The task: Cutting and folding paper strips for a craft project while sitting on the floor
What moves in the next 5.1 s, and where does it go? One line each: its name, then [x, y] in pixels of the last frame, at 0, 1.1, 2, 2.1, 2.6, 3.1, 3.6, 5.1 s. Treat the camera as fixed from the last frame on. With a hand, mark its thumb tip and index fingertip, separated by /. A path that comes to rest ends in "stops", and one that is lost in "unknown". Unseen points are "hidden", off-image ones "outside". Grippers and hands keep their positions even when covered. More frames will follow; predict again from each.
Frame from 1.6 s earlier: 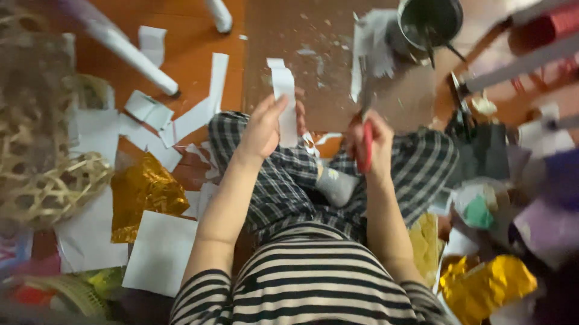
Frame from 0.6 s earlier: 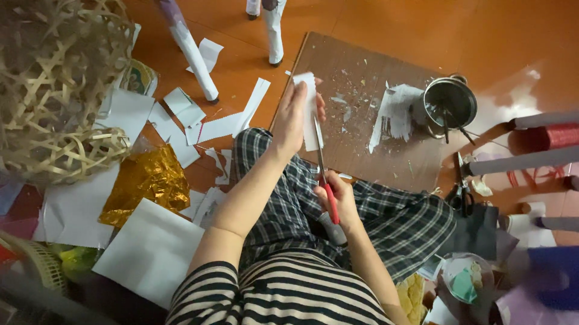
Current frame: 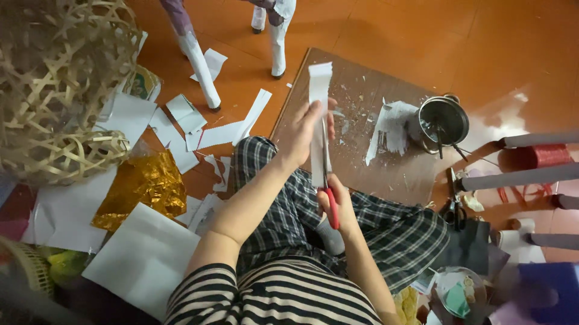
white paper strip: [318, 122] [326, 154] [346, 135] [349, 137] [338, 101] [340, 95] [339, 100] [348, 134]
red-handled scissors: [328, 185] [329, 186] [343, 175] [350, 176] [334, 183] [337, 192] [337, 190] [337, 187]
left hand: [317, 100]/[334, 101] [327, 110]/[346, 107] [342, 156]/[343, 157] [337, 165]/[340, 167] [337, 100]/[344, 106] [345, 76]/[354, 82] [340, 82]/[352, 88] [349, 103]/[361, 114]
right hand: [314, 192]/[315, 188] [316, 188]/[320, 188] [329, 178]/[332, 175] [336, 176]/[338, 174] [328, 194]/[322, 195] [331, 201]/[323, 198] [328, 196]/[324, 193] [323, 189]/[328, 187]

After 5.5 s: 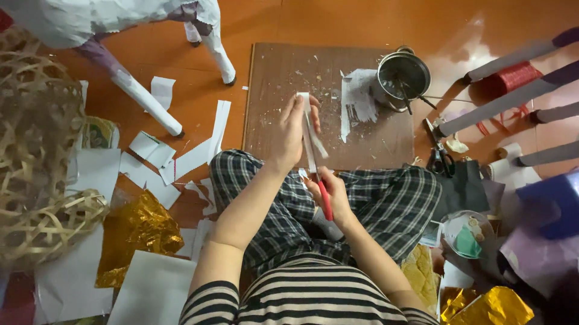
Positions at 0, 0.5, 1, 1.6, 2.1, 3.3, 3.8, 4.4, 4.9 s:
white paper strip: [308, 128] [302, 118] [311, 120] [318, 130] [307, 134] [215, 174] [162, 196] [220, 203] [220, 203]
red-handled scissors: [318, 179] [319, 184] [322, 180] [323, 179] [325, 183] [321, 146] [350, 160] [360, 146] [366, 146]
left hand: [298, 95]/[316, 101] [296, 91]/[312, 97] [309, 103]/[310, 106] [314, 112]/[310, 112] [311, 120]/[306, 117] [253, 178]/[254, 161] [195, 204]/[189, 202] [236, 175]/[232, 166] [315, 189]/[310, 185]
right hand: [304, 183]/[311, 184] [305, 189]/[312, 189] [310, 187]/[318, 187] [312, 183]/[319, 183] [312, 187]/[324, 188] [306, 147]/[309, 138] [339, 166]/[344, 160] [368, 153]/[367, 145] [373, 153]/[377, 144]

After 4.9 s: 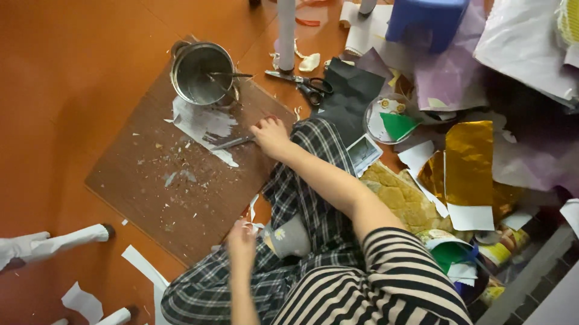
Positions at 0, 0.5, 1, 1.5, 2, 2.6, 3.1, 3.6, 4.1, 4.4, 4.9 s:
stack of white-backed paper strips: [369, 36] [369, 36] [369, 36] [351, 38] [351, 44] [347, 64] [344, 62] [240, 220] [210, 283] [201, 316] [197, 272]
left hand: [253, 227]/[249, 223] [289, 209]/[272, 192] [290, 211]/[273, 195] [288, 210]/[271, 194] [287, 211]/[270, 194] [288, 208]/[270, 192] [287, 206]/[269, 191] [269, 241]/[221, 203] [236, 272]/[195, 238] [236, 299]/[178, 261] [200, 259]/[222, 241]
right hand: [259, 141]/[253, 131] [332, 69]/[333, 73] [341, 25]/[343, 17] [321, 60]/[317, 39] [336, 49]/[338, 56] [337, 58]/[341, 53] [348, 66]/[340, 59] [266, 223]/[258, 222] [204, 271]/[192, 251] [214, 311]/[183, 292] [205, 261]/[180, 234]

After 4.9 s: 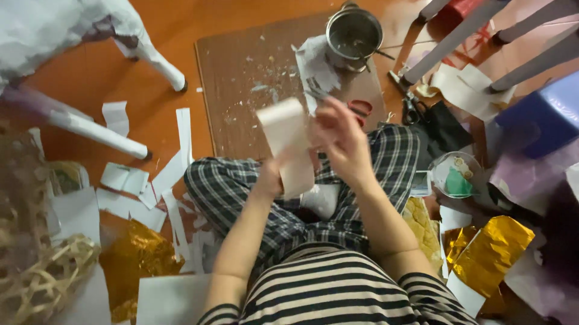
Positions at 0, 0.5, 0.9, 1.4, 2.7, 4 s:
stack of white-backed paper strips: [289, 146] [244, 120] [267, 128] [271, 134] [255, 148] [256, 150]
yellow zigzag-edged paper strip: hidden hidden hidden [298, 133] [291, 145] [290, 145]
left hand: [288, 143]/[311, 144] [217, 111]/[253, 97] [261, 126]/[298, 132] [289, 151]/[263, 121] [272, 152]/[257, 126] [270, 150]/[257, 128]
right hand: [317, 136]/[328, 101] [310, 153]/[314, 140] [306, 155]/[303, 143] [288, 158]/[283, 154] [317, 138]/[318, 141] [311, 138]/[314, 137]

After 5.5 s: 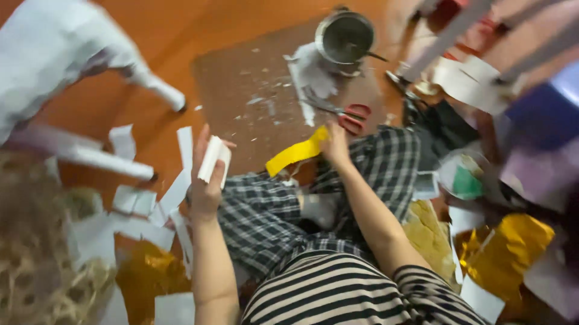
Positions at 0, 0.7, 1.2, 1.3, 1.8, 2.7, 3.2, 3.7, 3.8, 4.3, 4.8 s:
stack of white-backed paper strips: [214, 161] [356, 149] [441, 83] [455, 83] stops
yellow zigzag-edged paper strip: [297, 152] [299, 151] [299, 151] [299, 151] [302, 150] [294, 134] stops
left hand: [220, 158]/[211, 129] [313, 126]/[316, 120] [258, 160]/[254, 154] [258, 159]/[254, 153] [272, 162]/[267, 152] [260, 143]/[260, 140] [256, 144]/[258, 141] [258, 144]/[260, 143] [257, 142]/[259, 142] [255, 138]/[255, 139] [255, 138]/[255, 139]
right hand: [319, 141]/[325, 122] [416, 121]/[407, 121] [423, 99]/[425, 88] [357, 109]/[358, 109] [327, 133]/[333, 122] [324, 122]/[321, 117] [322, 124]/[315, 118] [322, 123]/[320, 124] stops

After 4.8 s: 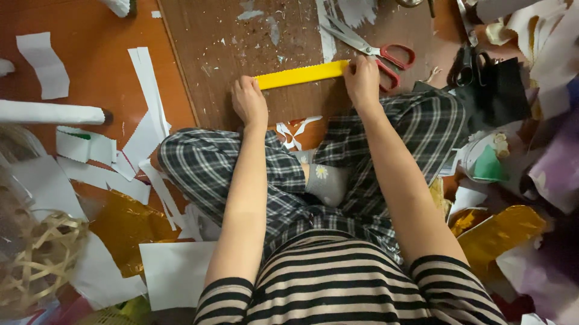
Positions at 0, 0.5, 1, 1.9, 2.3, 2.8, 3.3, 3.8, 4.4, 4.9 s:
red-handled scissors: [374, 51] [374, 51] [374, 51] [374, 51] [386, 65] [425, 73] stops
black pinking shears: [470, 47] [470, 47] [470, 47] [470, 47] [470, 47] [467, 56] [458, 128] [318, 194] [293, 243] [295, 258]
yellow zigzag-edged paper strip: [302, 75] [307, 76] [306, 78] [307, 78] [304, 90] [307, 91] [315, 111] [281, 213] [268, 245] [266, 216]
left hand: [253, 80]/[252, 82] [260, 87]/[263, 80] [283, 84]/[265, 80] [265, 93]/[253, 88] [267, 99]/[261, 88] [307, 98]/[299, 82] [326, 111]/[322, 99] [264, 161]/[270, 149] [249, 216]/[259, 203] [253, 206]/[258, 186]
right hand: [349, 66]/[352, 66] [351, 69]/[354, 69] [348, 77]/[343, 60] [326, 91]/[339, 74] [385, 69]/[392, 48] [460, 78]/[472, 54] [411, 154]/[434, 124] [302, 211]/[313, 179] [277, 256]/[282, 210] [273, 276]/[280, 209]

